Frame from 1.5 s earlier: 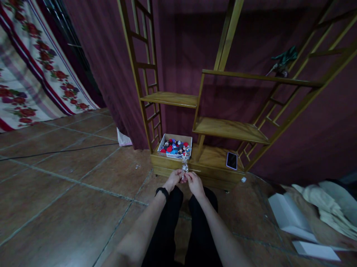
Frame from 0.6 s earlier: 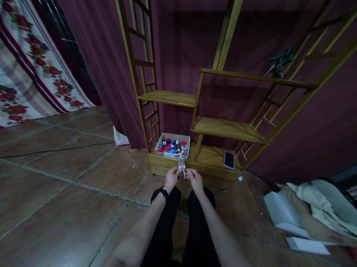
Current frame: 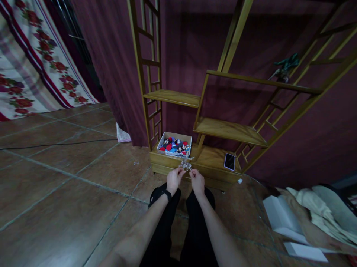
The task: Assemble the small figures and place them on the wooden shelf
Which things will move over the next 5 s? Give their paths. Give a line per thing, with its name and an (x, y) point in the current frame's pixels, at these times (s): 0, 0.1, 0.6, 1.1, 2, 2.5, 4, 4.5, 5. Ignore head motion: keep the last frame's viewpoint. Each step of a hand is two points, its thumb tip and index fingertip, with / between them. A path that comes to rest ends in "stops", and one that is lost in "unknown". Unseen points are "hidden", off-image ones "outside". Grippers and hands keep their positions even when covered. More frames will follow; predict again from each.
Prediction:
silver-white action figure: (186, 165) (187, 166) (193, 163) (196, 165) (195, 164) (188, 165) (189, 164) stops
left hand: (186, 172)/(184, 172) (186, 173)/(185, 172) (189, 178)/(189, 173) (187, 180)/(189, 177) (184, 179)/(189, 172) (186, 173)/(188, 173) stops
right hand: (191, 173)/(190, 172) (192, 173)/(190, 173) (197, 172)/(194, 172) (198, 172)/(197, 170) (198, 171)/(196, 169) (193, 171)/(191, 171) stops

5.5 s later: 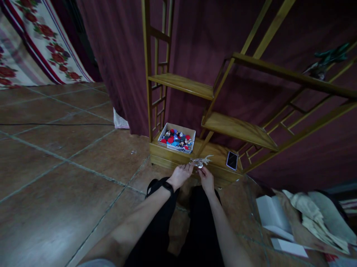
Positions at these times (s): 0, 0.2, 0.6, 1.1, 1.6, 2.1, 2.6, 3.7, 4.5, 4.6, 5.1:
left hand: (188, 171)/(194, 164) (188, 170)/(194, 163) (189, 171)/(195, 164) (188, 171)/(195, 164) (189, 171)/(195, 164) (189, 171)/(195, 165) (189, 172)/(196, 165) (193, 166)/(193, 166) (189, 176)/(193, 169) stops

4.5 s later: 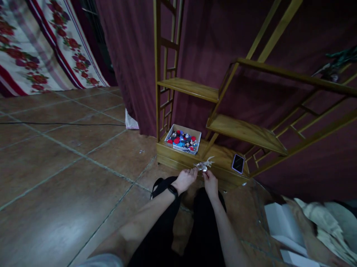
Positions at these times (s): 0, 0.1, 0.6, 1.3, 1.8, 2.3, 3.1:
silver-white action figure: (204, 166) (204, 166) (204, 166) (204, 167) (204, 167) (201, 164) (215, 156)
left hand: (193, 175)/(197, 169) (193, 175)/(197, 169) (192, 175)/(197, 169) (192, 175)/(197, 169) (192, 175)/(197, 170) (195, 170)/(197, 169) (206, 162)/(208, 161)
right hand: (205, 174)/(203, 172) (205, 174)/(203, 172) (204, 174)/(202, 171) (204, 175)/(202, 171) (204, 174)/(202, 172) (203, 174)/(201, 171) (218, 166)/(214, 165)

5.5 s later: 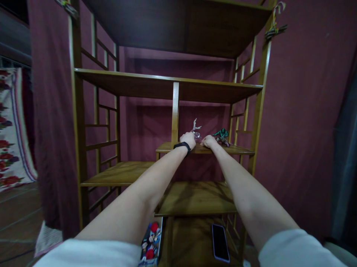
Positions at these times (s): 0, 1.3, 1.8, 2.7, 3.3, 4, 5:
small figurine with light blue base: hidden (132, 258) (132, 258) (132, 258) (132, 258) hidden (154, 234)
right hand: (199, 145)/(201, 142) (157, 258)/(155, 257) (145, 245)/(141, 247) (129, 257)/(131, 250) (140, 239)/(143, 232) (122, 255)/(124, 245) (152, 232)/(154, 231)

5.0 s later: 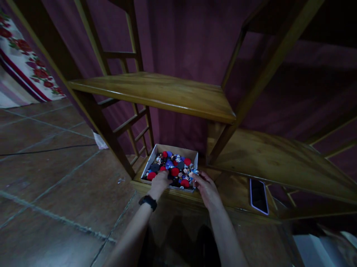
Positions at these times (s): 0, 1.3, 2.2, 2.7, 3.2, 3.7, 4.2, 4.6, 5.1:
small figurine with light blue base: (194, 174) (189, 171) (187, 172) (185, 173) (185, 173) (188, 172) (185, 177) (182, 175) (180, 172)
left hand: (170, 181)/(169, 174) (182, 171)/(182, 172) (179, 173)/(179, 175) (180, 174)/(179, 175) (180, 175)/(180, 175) (184, 176)/(184, 176) (182, 178)/(182, 178) (179, 178)/(177, 177) (178, 173)/(177, 171)
right hand: (194, 174)/(194, 171) (188, 173)/(189, 168) (186, 174)/(187, 169) (185, 175)/(186, 170) (185, 176)/(186, 170) (189, 175)/(189, 171) (186, 181)/(185, 175) (181, 180)/(181, 173) (182, 174)/(182, 170)

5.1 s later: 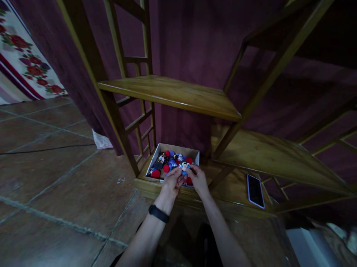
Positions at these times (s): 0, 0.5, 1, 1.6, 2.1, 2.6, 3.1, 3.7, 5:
small figurine with light blue base: (185, 169) (185, 172) (165, 159) (156, 157) (156, 157) (171, 163) (182, 165) (181, 167) (187, 174)
left hand: (183, 169)/(181, 167) (183, 173)/(181, 171) (165, 163)/(163, 160) (156, 157)/(156, 156) (155, 156)/(155, 155) (173, 165)/(169, 162) (176, 168)/(175, 167) (176, 170)/(174, 168) (184, 176)/(184, 174)
right hand: (187, 170)/(186, 166) (186, 171)/(184, 169) (196, 169)/(193, 167) (187, 180)/(183, 178) (190, 169)/(189, 167) (181, 167)/(180, 161) (180, 167)/(180, 163) (179, 168)/(179, 165) (193, 177)/(190, 172)

